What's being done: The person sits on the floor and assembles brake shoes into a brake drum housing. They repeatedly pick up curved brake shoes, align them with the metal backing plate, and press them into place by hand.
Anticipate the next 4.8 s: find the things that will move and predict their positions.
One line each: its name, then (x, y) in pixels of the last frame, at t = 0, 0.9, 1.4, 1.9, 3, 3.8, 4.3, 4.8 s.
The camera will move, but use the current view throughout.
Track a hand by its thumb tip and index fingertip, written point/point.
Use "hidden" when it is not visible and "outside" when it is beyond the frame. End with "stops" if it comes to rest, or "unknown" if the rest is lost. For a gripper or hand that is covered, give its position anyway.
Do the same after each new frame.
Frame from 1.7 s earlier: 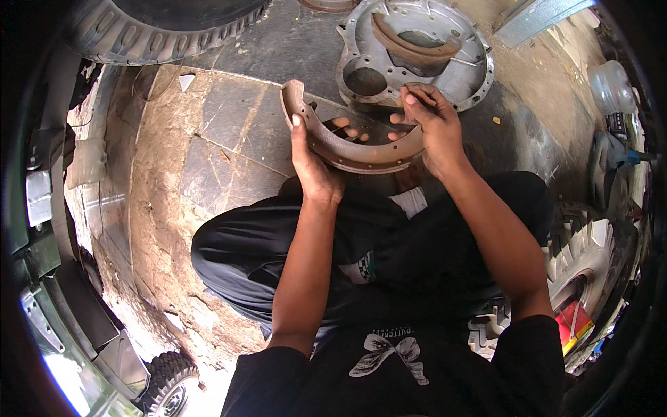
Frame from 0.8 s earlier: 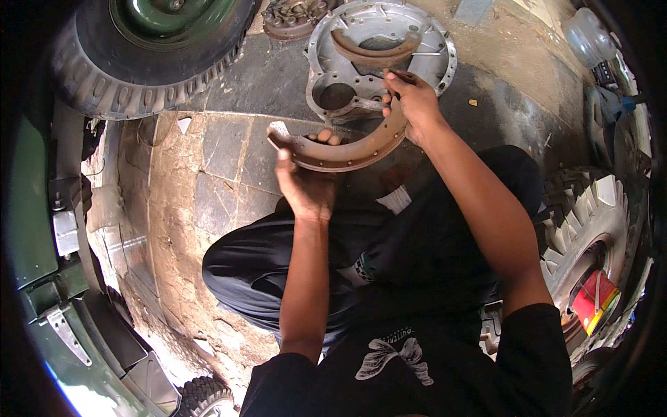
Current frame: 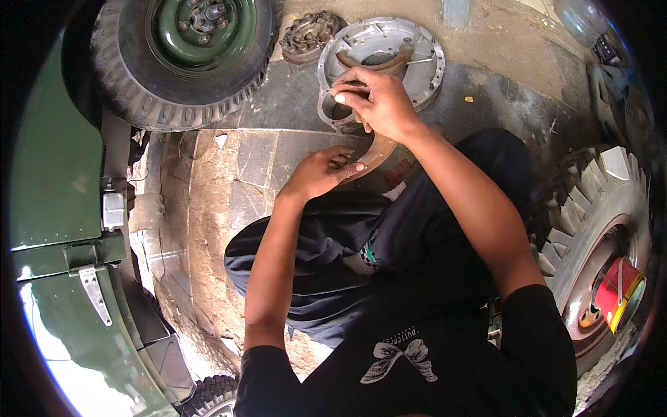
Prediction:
rusty curved brake shoe: (377, 152) (362, 136) (360, 134) (343, 139) (322, 129) (310, 129) stops
folded reddish sandpaper: (352, 89) (408, 74) (396, 69) (388, 73) (362, 109) (347, 117) (356, 106) (350, 112)
left hand: (362, 175)/(346, 157) (316, 112)/(318, 118) (320, 116)/(324, 120) (286, 114)/(297, 110) (277, 107)/(297, 106) (265, 109)/(297, 108) (261, 119)/(292, 114) (257, 119)/(289, 115)
right hand: (343, 92)/(341, 86) (394, 71)/(399, 71) (383, 69)/(391, 69) (374, 76)/(379, 74) (354, 114)/(353, 108) (348, 117)/(337, 115) (351, 113)/(347, 107) (345, 126)/(345, 110)

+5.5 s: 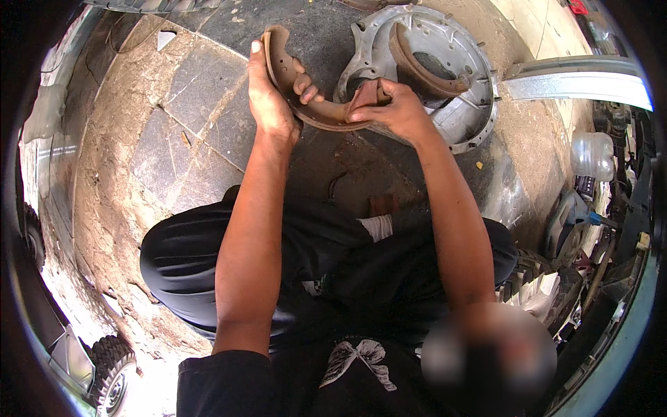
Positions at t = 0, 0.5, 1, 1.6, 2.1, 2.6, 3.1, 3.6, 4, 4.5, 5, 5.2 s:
rusty curved brake shoe: (311, 113) (307, 112) (305, 111) (301, 112) (309, 114) (311, 135) (305, 138) (312, 134) (319, 138) (323, 137) stops
folded reddish sandpaper: (364, 99) (351, 97) (365, 92) (345, 97) (448, 57) (501, 132) (488, 122) (411, 104) (402, 119) (400, 110) (406, 119) (412, 107)
left hand: (246, 48)/(297, 66) (243, 52)/(291, 69) (243, 52)/(289, 67) (239, 57)/(286, 70) (240, 50)/(282, 71) (242, 77)/(276, 96) (231, 94)/(264, 108) (248, 89)/(274, 89) (255, 94)/(279, 96) (255, 94)/(281, 95) (259, 93)/(286, 97) (259, 91)/(288, 96)
right hand: (353, 118)/(362, 91) (353, 110)/(365, 84) (357, 108)/(363, 86) (345, 115)/(359, 91) (435, 50)/(431, 47) (508, 140)/(497, 122) (478, 111)/(478, 104) (401, 99)/(406, 93) (384, 118)/(391, 116) (383, 112)/(395, 113) (388, 120)/(399, 118) (392, 104)/(404, 104)

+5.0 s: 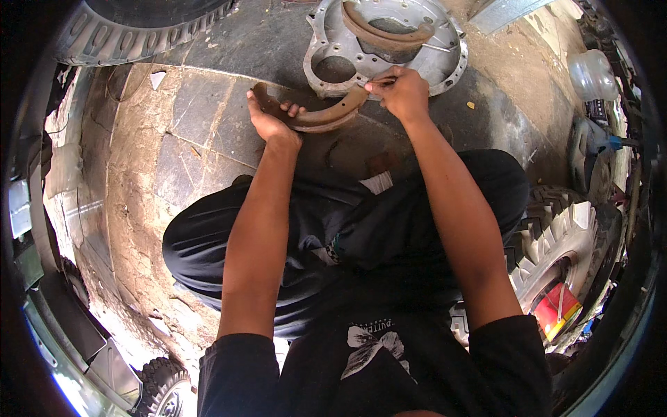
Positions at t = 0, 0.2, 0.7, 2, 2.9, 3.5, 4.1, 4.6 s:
folded reddish sandpaper: (382, 80) (382, 67) (385, 61) (386, 78) (378, 82) stops
right hand: (365, 85)/(376, 82) (362, 70)/(375, 68) (369, 66)/(376, 58) (365, 83)/(372, 78) (357, 80)/(368, 78) (360, 79)/(373, 76) stops

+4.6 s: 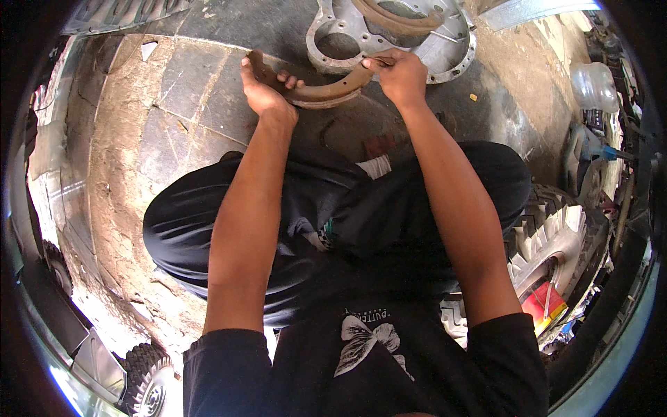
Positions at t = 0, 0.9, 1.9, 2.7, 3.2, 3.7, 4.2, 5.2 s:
rusty curved brake shoe: (311, 95) (315, 83) (325, 81) (340, 66) (289, 65) (289, 56) (296, 62) (294, 68)
folded reddish sandpaper: (382, 62) (427, 5) (445, 0) (459, 25) (427, 12) (391, 16) (336, 48) (338, 83)
left hand: (240, 62)/(266, 60) (170, 69)/(228, 49) (155, 128)/(249, 52) (280, 89)/(331, 79) (283, 108)/(290, 80) (297, 86)/(293, 68) (291, 75)/(303, 81) (317, 80)/(308, 79)
right hand: (364, 62)/(376, 58) (449, 0)/outside outside (477, 20)/(462, 12) (438, 2)/(432, 1) (390, 6)/(388, 4) (338, 47)/(339, 42) (330, 79)/(326, 73)

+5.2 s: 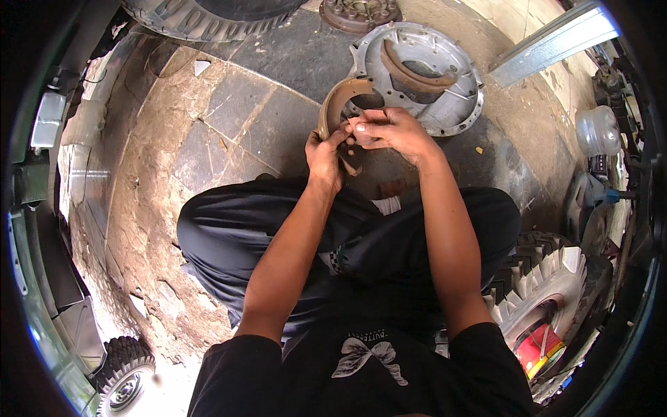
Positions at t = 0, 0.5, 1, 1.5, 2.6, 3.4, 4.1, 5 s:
rusty curved brake shoe: (329, 113) (324, 111) (323, 113) (323, 112) (326, 107) (325, 108) (324, 106) (324, 96)
folded reddish sandpaper: (364, 130) (364, 129) (361, 133) (358, 129) (344, 103) (348, 90) (348, 105) (347, 112)
left hand: (347, 125)/(340, 124) (346, 123)/(332, 124) (347, 125)/(330, 123) (345, 125)/(331, 125) (317, 115)/(330, 128) (309, 115)/(327, 123) (316, 112)/(319, 109) (330, 110)/(334, 111)
right hand: (358, 126)/(355, 121) (359, 119)/(355, 118) (355, 121)/(353, 118) (349, 122)/(345, 120) (349, 102)/(345, 96) (354, 98)/(344, 91) (346, 102)/(347, 93) (342, 97)/(340, 99)

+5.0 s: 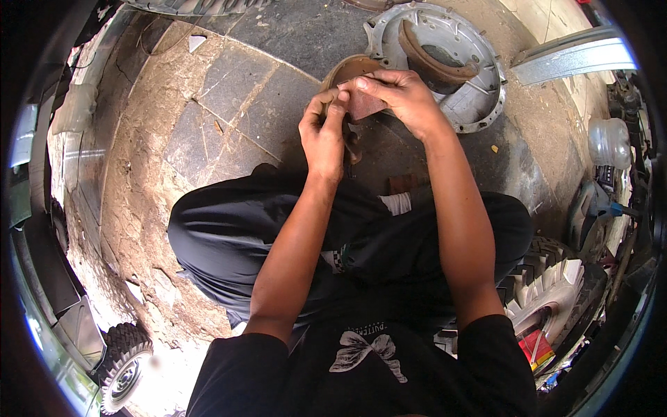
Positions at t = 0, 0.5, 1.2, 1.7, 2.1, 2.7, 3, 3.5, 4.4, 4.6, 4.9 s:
left hand: (341, 96)/(346, 97) (340, 96)/(346, 99) (345, 95)/(341, 91) (350, 98)/(343, 90) (357, 99)/(349, 88) (359, 103)/(355, 97) (350, 102)/(351, 98) (349, 100)/(349, 98) (354, 102)/(353, 99) (352, 100)/(352, 100) (351, 97)/(352, 96)
right hand: (357, 82)/(353, 84) (360, 108)/(356, 97) (358, 108)/(352, 94) (364, 104)/(357, 87) (368, 102)/(356, 87) (368, 101)/(361, 85) (361, 100)/(359, 91) (363, 92)/(360, 78) (365, 105)/(370, 99) (366, 96)/(364, 96) (368, 97)/(358, 88)

